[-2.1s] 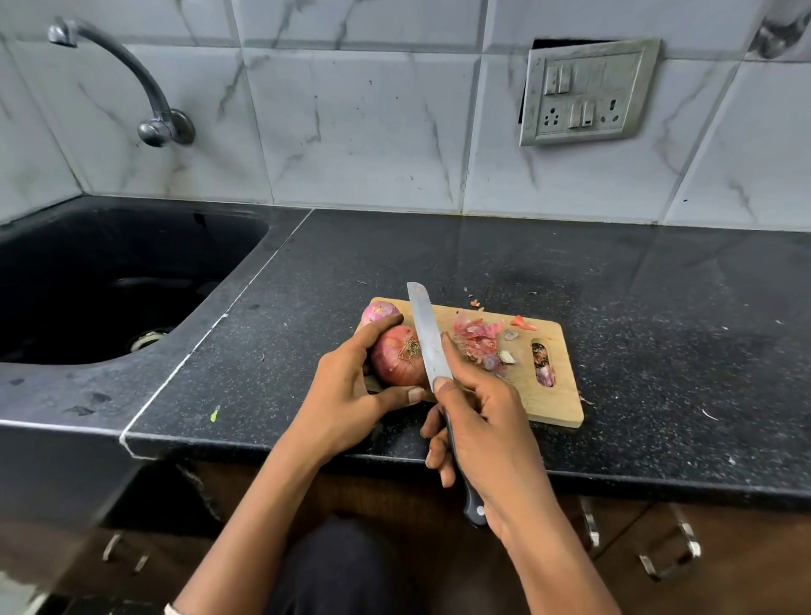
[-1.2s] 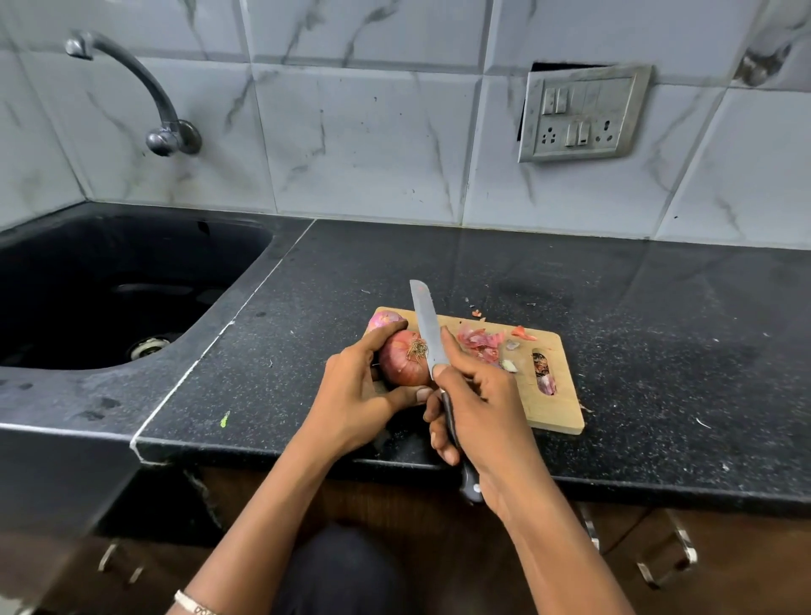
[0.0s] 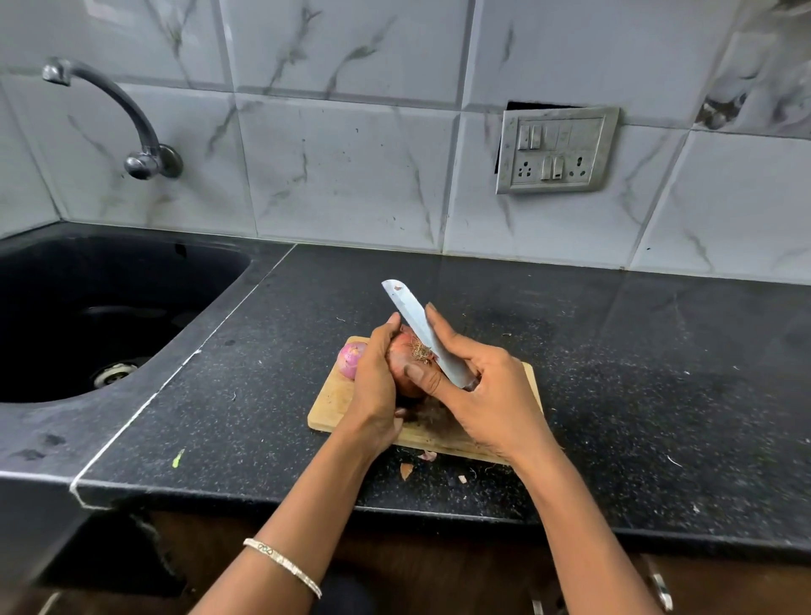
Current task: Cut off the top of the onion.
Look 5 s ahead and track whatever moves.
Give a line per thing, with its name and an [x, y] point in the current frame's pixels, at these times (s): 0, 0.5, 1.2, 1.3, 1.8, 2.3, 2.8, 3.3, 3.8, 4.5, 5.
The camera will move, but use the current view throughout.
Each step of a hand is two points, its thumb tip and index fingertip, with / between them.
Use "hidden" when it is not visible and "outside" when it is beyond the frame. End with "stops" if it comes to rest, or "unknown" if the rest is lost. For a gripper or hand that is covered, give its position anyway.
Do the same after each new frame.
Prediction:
black-handled kitchen knife: [459, 375] [456, 378] [441, 368] [441, 369] [456, 367] [453, 397] [441, 405] [441, 416] [431, 440] [452, 402] [475, 396]
left hand: [402, 312]/[441, 341] [397, 322]/[444, 342] [403, 362]/[425, 376] [404, 350]/[429, 372] [405, 330]/[431, 360] [409, 319]/[447, 362] [403, 325]/[429, 377] [400, 328]/[427, 369] [402, 332]/[428, 361] [401, 327]/[429, 360] [410, 332]/[430, 352]
right hand: [408, 366]/[428, 303] [420, 363]/[425, 325] [418, 372]/[407, 329] [417, 369]/[407, 328] [421, 360]/[429, 310] [437, 372]/[439, 323] [437, 369]/[441, 324] [432, 380]/[430, 331] [425, 390]/[431, 339] [446, 368]/[443, 310] [465, 380]/[465, 310]

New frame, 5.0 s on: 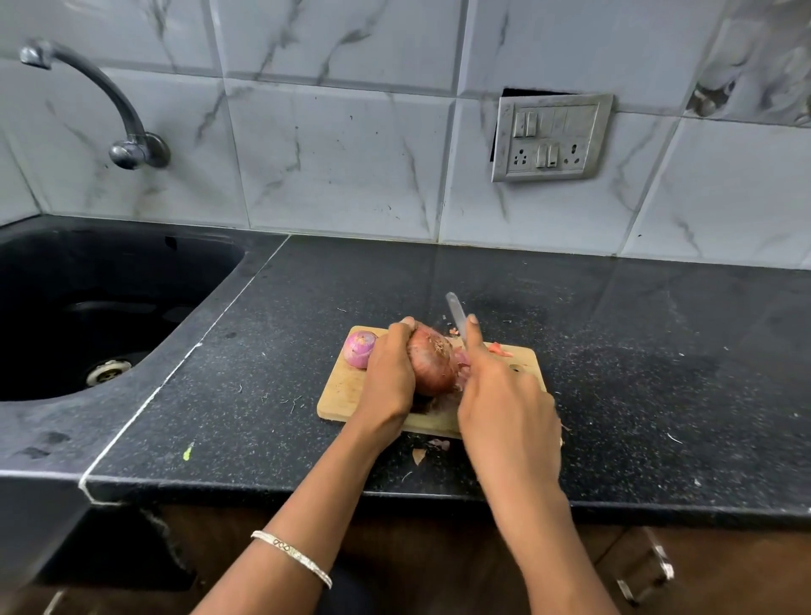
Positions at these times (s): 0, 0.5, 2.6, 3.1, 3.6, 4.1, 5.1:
black-handled kitchen knife: [485, 380] [468, 378] [481, 414] [483, 400] [477, 403] [473, 380] [476, 395]
left hand: [418, 319]/[437, 340] [421, 323]/[429, 347] [413, 321]/[435, 347] [420, 327]/[442, 342] [399, 327]/[422, 329] [411, 321]/[435, 343] [406, 324]/[434, 343]
right hand: [476, 365]/[474, 296] [447, 364]/[440, 296] [474, 404]/[474, 396] [465, 396]/[468, 369] [461, 387]/[465, 379] [460, 374]/[457, 365] [458, 382]/[459, 374]

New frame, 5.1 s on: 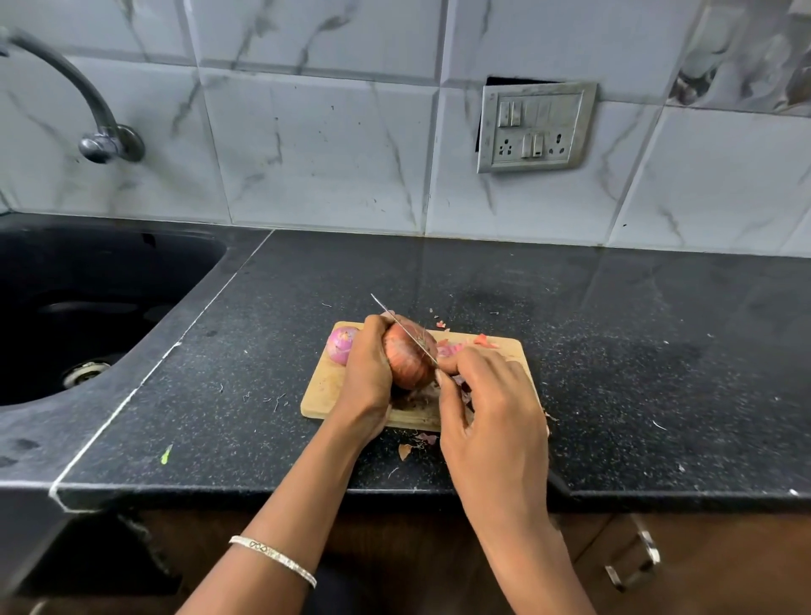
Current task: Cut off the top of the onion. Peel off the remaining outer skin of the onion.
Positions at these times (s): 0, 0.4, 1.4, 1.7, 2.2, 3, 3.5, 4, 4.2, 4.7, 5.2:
large red onion: [408, 354] [412, 357] [409, 356] [410, 355] [416, 360] [421, 343] [441, 328] [433, 338] [435, 341] [438, 345] [430, 341]
black-handled kitchen knife: [461, 388] [484, 382] [492, 341] [484, 339] [477, 350] [539, 378] [531, 380] stops
left hand: [390, 317]/[420, 336] [401, 311]/[422, 331] [396, 312]/[429, 334] [397, 310]/[427, 335] [401, 307]/[429, 333] [436, 311]/[427, 316] [422, 361]/[425, 327] [464, 333]/[446, 306] [457, 356]/[443, 312] [431, 320]/[456, 325] [446, 362]/[441, 314]
right hand: [444, 375]/[444, 367] [468, 359]/[465, 356] [450, 316]/[452, 337] [428, 322]/[431, 314] [434, 331]/[441, 354] [521, 355]/[516, 346] [457, 356]/[454, 332] [489, 355]/[473, 344] [486, 351]/[472, 343] [447, 361]/[455, 323] [449, 357]/[449, 322]

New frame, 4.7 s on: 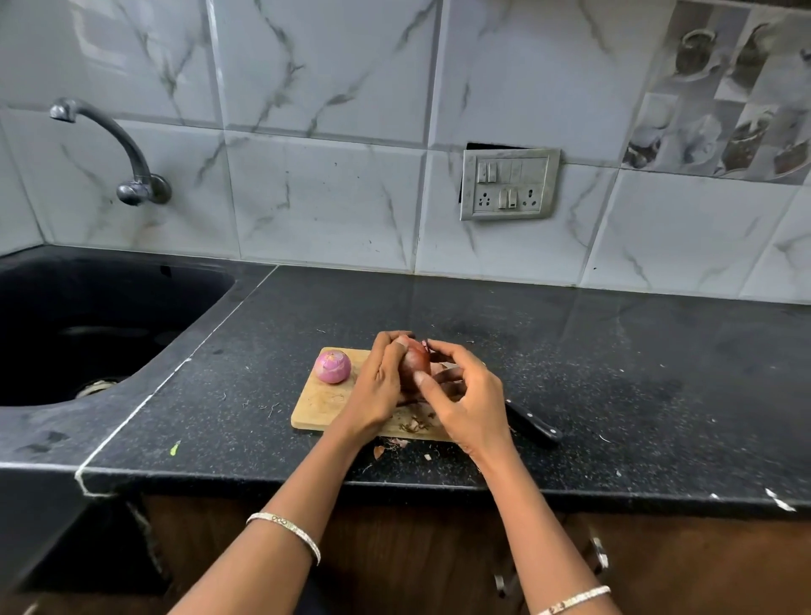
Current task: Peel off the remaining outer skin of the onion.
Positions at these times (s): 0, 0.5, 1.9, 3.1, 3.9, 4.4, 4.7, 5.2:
left hand: [405, 341]/[427, 346] [417, 376]/[416, 337] [430, 387]/[396, 335] [435, 395]/[395, 340] [438, 397]/[399, 345] [431, 405]/[399, 341] [429, 413]/[401, 343] [435, 407]/[400, 342]
right hand: [417, 375]/[427, 344] [421, 373]/[422, 343] [406, 377]/[415, 355] [429, 370]/[428, 360] [452, 360]/[449, 362] [423, 366]/[421, 354] [423, 371]/[422, 364] [429, 360]/[425, 362]

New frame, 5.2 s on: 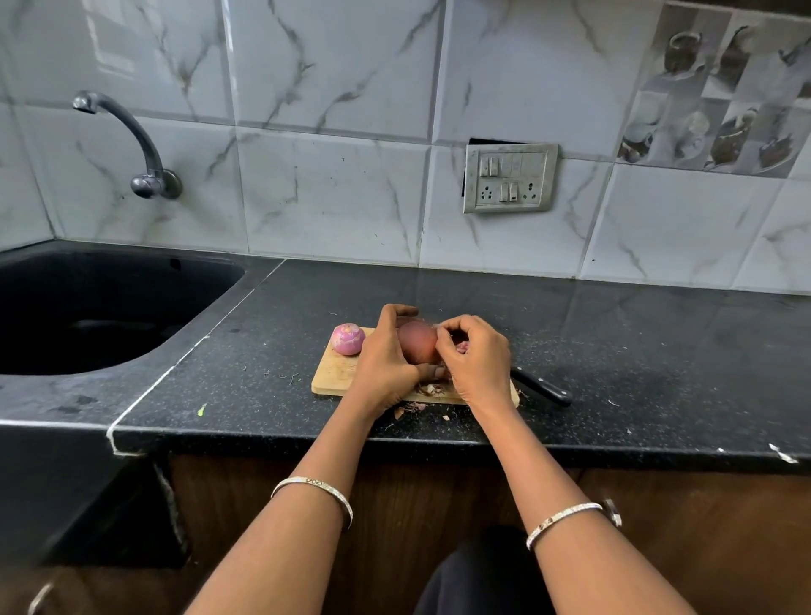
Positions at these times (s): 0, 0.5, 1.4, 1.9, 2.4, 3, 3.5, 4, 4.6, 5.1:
left hand: [449, 373]/[414, 313] [440, 365]/[410, 310] [431, 355]/[403, 309] [443, 360]/[403, 307] [442, 364]/[404, 310] [441, 368]/[406, 309] [441, 369]/[410, 308] [424, 367]/[403, 312] [442, 367]/[411, 312] [441, 365]/[416, 314]
right hand: [443, 330]/[439, 332] [465, 322]/[462, 324] [439, 336]/[420, 314] [446, 330]/[438, 313] [429, 319]/[423, 332] [436, 323]/[433, 325] [455, 327]/[458, 302] [429, 324]/[424, 311] [437, 328]/[437, 325] [440, 324]/[437, 322]

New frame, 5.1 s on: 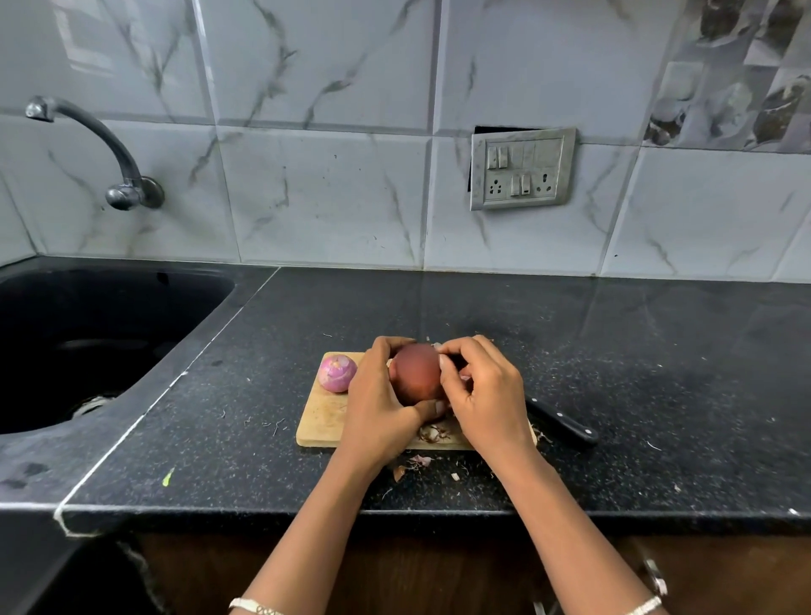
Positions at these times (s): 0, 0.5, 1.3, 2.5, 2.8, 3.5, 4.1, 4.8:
large red onion: [417, 372] [424, 376] [407, 373] [414, 364] [422, 365] [400, 357] [412, 365] [415, 369]
left hand: [448, 408]/[417, 347] [456, 408]/[416, 349] [438, 415]/[404, 347] [438, 388]/[412, 344] [431, 375]/[422, 349] [392, 335]/[411, 353] [411, 338]/[416, 353] [437, 396]/[409, 340]
right hand: [446, 356]/[443, 354] [469, 350]/[468, 350] [505, 350]/[504, 349] [462, 362]/[453, 350] [464, 364]/[458, 351] [452, 363]/[448, 342] [445, 366]/[444, 365] [461, 353]/[453, 342]

